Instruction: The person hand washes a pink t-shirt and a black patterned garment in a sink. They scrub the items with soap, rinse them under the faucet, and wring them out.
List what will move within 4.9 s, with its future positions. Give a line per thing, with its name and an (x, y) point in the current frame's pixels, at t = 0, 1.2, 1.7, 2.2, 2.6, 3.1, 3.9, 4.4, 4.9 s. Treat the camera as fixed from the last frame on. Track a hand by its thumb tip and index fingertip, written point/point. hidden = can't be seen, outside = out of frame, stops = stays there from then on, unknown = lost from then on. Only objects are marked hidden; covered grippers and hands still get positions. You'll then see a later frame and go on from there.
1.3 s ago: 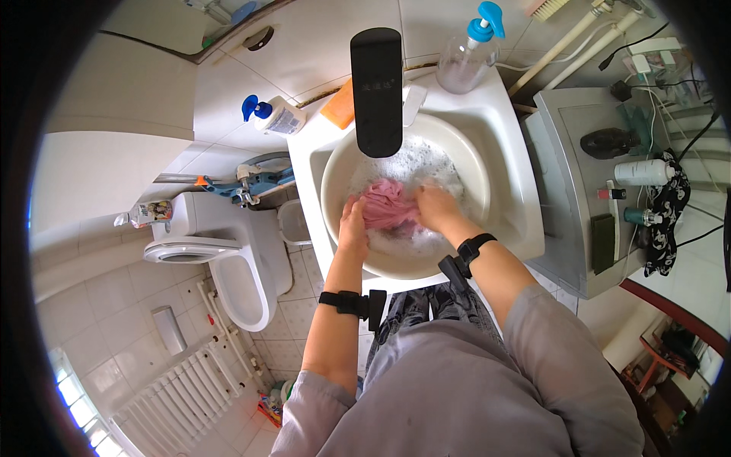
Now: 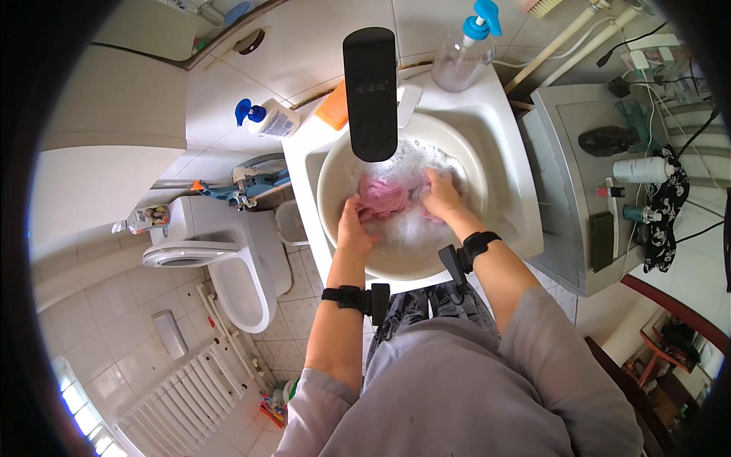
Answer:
pink t-shirt: (384, 197) (393, 196) (405, 173) (400, 208) (380, 219) (370, 202) (385, 199) (392, 222) (399, 212)
left hand: (356, 195)/(367, 200) (374, 208)/(360, 187) (395, 198)/(398, 187) (371, 187)/(373, 192) (369, 191)/(384, 187) (389, 193)/(373, 188) (371, 197)/(387, 194) (416, 205)/(417, 209) (403, 210)/(408, 214)
right hand: (416, 198)/(415, 180) (421, 202)/(419, 188) (434, 157)/(423, 162) (398, 205)/(388, 209) (393, 214)/(370, 230) (368, 232)/(382, 211) (358, 242)/(357, 237) (366, 276)/(366, 271) (358, 259)/(353, 250)

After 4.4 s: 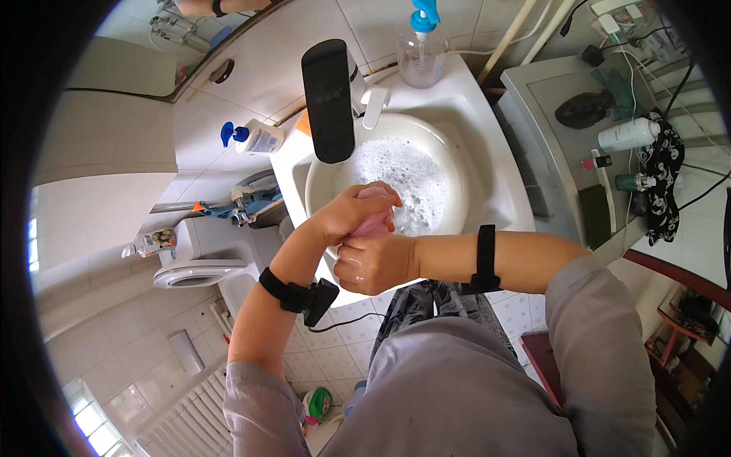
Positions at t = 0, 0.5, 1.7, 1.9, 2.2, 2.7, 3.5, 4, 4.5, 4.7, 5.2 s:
pink t-shirt: (373, 219) (386, 211) (392, 240) (401, 236) (393, 265) (406, 342) (339, 399) (337, 446) outside (325, 418) (317, 422)
left hand: (394, 200)/(397, 204) (387, 207)/(394, 212) (382, 260)/(366, 215) (375, 259)/(372, 225) (367, 275)/(380, 262) (359, 363)/(371, 344) (333, 404)/(340, 383) (325, 430)/(310, 409) outside (272, 412)/(252, 402) (255, 414)/(244, 410)
right hand: (355, 274)/(354, 269) (351, 260)/(345, 252) (425, 189)/(434, 199) (452, 175)/(437, 194) (425, 259)/(416, 226) (482, 275)/(468, 290) (327, 400)/(322, 395) outside/(303, 455) outside (386, 412)/(375, 401) (359, 407)/(355, 399)

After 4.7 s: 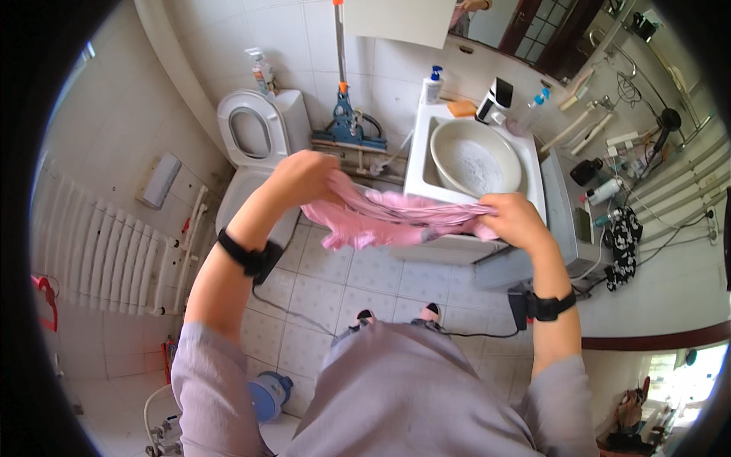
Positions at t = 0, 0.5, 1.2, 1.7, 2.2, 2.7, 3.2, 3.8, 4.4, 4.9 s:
pink t-shirt: (394, 217) (352, 238) (371, 174) (411, 227) (427, 225) (432, 217) (446, 235) (518, 222) (535, 223) (490, 268)
left hand: (336, 183)/(334, 156) (271, 199)/(263, 186) (268, 173)/(318, 171) (312, 208)/(319, 190) (325, 194)/(331, 178) (333, 203)/(334, 178) (348, 235)/(345, 226) (378, 253)/(373, 246) (421, 288)/(413, 216) (450, 234)/(467, 241)
right hand: (485, 203)/(481, 190) (460, 197)/(457, 193) (490, 174)/(435, 168) (510, 223)/(498, 211) (538, 214)/(527, 198) (526, 228)/(522, 193) (508, 225)/(506, 178) (572, 194)/(553, 168) (606, 186)/(579, 164) (560, 297)/(544, 285)

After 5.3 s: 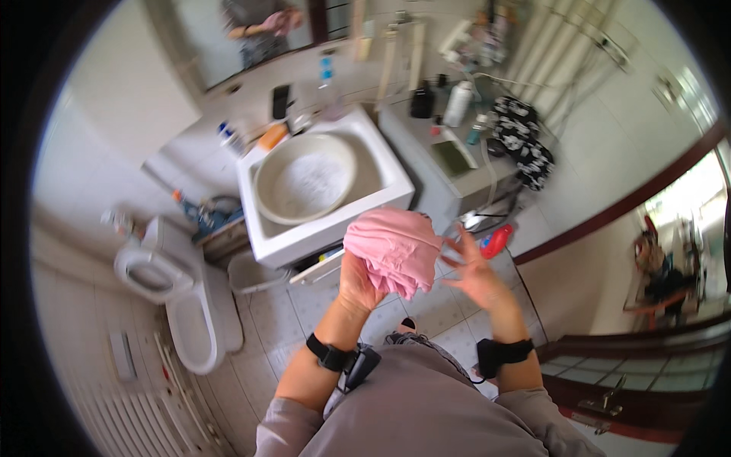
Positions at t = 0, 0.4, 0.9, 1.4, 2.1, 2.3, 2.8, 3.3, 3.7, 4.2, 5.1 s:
pink t-shirt: (394, 249) (487, 267) (449, 203) (328, 137) (265, 112) (278, 104) stops
black garment with white lettering: (521, 139) (521, 139) (521, 139) (521, 139) (521, 139) (521, 139) (521, 140) (605, 86) (555, 57) (324, 90) (314, 201)
left hand: (364, 229)/(396, 223) (464, 280)/(461, 262) (442, 195)/(444, 195) (307, 148)/(308, 150) (243, 127)/(228, 142) (242, 134)/(218, 144) (330, 151)/(315, 145) (446, 120)/(432, 105) (516, 140)/(485, 87) (300, 196)/(290, 192) (324, 230)/(307, 192)
right hand: (471, 262)/(451, 238) (502, 266)/(489, 255) (470, 231)/(475, 211) (521, 190)/(519, 184) (531, 179)/(531, 172) (527, 153)/(538, 143) (535, 127)/(535, 129) (642, 50)/(636, 45) (573, 4)/outside (393, 6)/(369, 4) (344, 214)/(314, 196)

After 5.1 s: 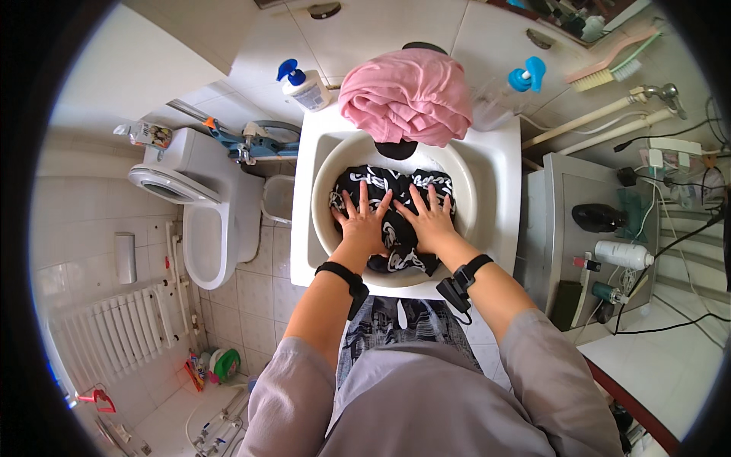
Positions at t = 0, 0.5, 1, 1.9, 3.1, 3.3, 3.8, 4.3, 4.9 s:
black garment with white lettering: (394, 215) (398, 229) (393, 227) (408, 216) (390, 205) (384, 209) (390, 212) (381, 231) (392, 216)
left hand: (388, 258)/(391, 194) (383, 239)/(381, 207) (378, 228)/(377, 210) (365, 212)/(368, 199) (358, 173)/(343, 163) (372, 187)/(349, 175) (358, 171)/(378, 186) (360, 216)/(354, 212) (352, 179)/(359, 186)
right hand: (421, 244)/(397, 203) (421, 234)/(412, 221) (414, 230)/(410, 214) (460, 199)/(440, 181) (421, 191)/(433, 172) (409, 208)/(416, 186) (372, 233)/(363, 221) (398, 217)/(392, 213) (399, 204)/(394, 182)

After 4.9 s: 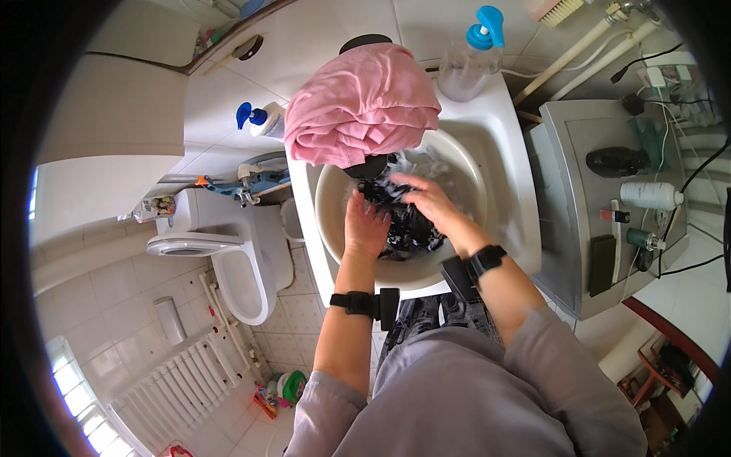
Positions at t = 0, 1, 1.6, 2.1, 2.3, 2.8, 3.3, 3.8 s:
left hand: (349, 193)/(361, 194) (347, 197)/(368, 191) (370, 198)/(393, 193) (365, 192)/(391, 178) (379, 208)/(401, 192) (352, 198)/(378, 191) (373, 198)/(388, 196) (366, 208)/(380, 201)
right hand: (403, 203)/(391, 182) (476, 108)/(471, 104) (485, 6)/(473, 21) (431, 176)/(428, 160) (380, 204)/(386, 176) (384, 243)/(385, 188) (381, 206)/(390, 200) (361, 239)/(372, 237)

